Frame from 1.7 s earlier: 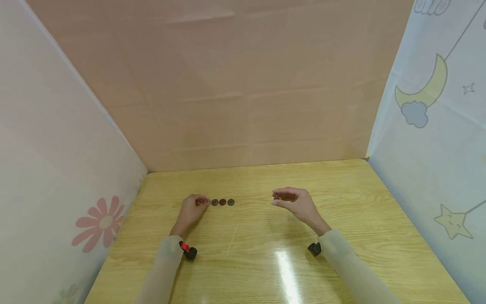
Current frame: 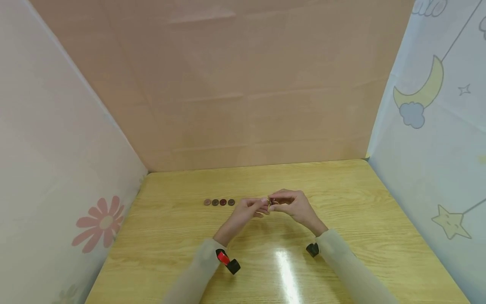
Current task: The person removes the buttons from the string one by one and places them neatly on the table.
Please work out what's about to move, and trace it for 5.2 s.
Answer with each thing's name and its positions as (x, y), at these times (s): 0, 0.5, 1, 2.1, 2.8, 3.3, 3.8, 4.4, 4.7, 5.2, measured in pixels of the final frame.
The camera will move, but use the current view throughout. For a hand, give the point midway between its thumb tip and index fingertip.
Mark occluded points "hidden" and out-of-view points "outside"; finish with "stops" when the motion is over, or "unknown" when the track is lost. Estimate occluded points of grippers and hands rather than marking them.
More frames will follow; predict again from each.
dark grey-brown button: (271, 202) (270, 203) (265, 205) (262, 205) (256, 204) (246, 202) (233, 193) (212, 196) (202, 201) (199, 202)
left hand: (272, 203) (273, 205) (268, 204) (263, 204) (255, 204) (246, 202) (234, 195) (212, 196) (202, 200) (199, 201)

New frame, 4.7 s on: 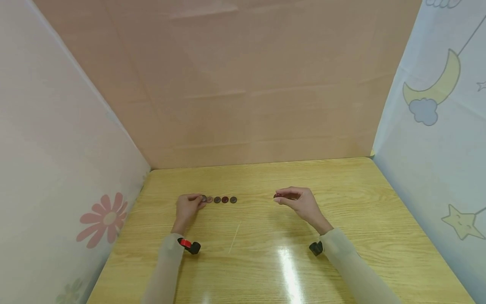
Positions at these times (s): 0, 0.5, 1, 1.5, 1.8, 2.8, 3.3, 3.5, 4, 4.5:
dark red button: (276, 196) (276, 196) (276, 196) (277, 196) (275, 197) (276, 204) (272, 204) (270, 205) (266, 202) (254, 193)
yellow string: hidden hidden hidden (277, 198) (275, 198) (274, 196) (272, 196) (272, 196) (270, 195) (267, 198)
left hand: (204, 197) (201, 198) (200, 193) (212, 187) (224, 188) (274, 202) (278, 207) (277, 207) (270, 202) (257, 193)

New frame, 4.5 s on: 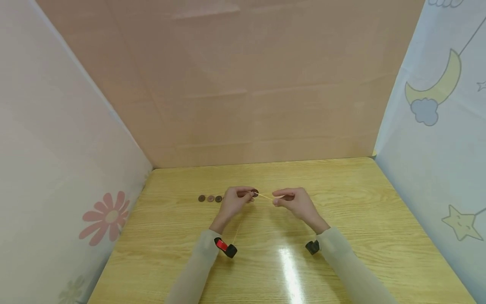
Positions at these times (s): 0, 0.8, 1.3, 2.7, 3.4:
dark red button: (254, 193) (236, 188) (212, 189) (194, 198) (194, 199)
yellow string: (267, 198) (262, 197) (271, 202) (283, 200) (288, 203)
left hand: (258, 193) (237, 189) (213, 189) (192, 198) (193, 199)
right hand: (277, 200) (277, 204) (277, 202) (298, 198) (306, 205)

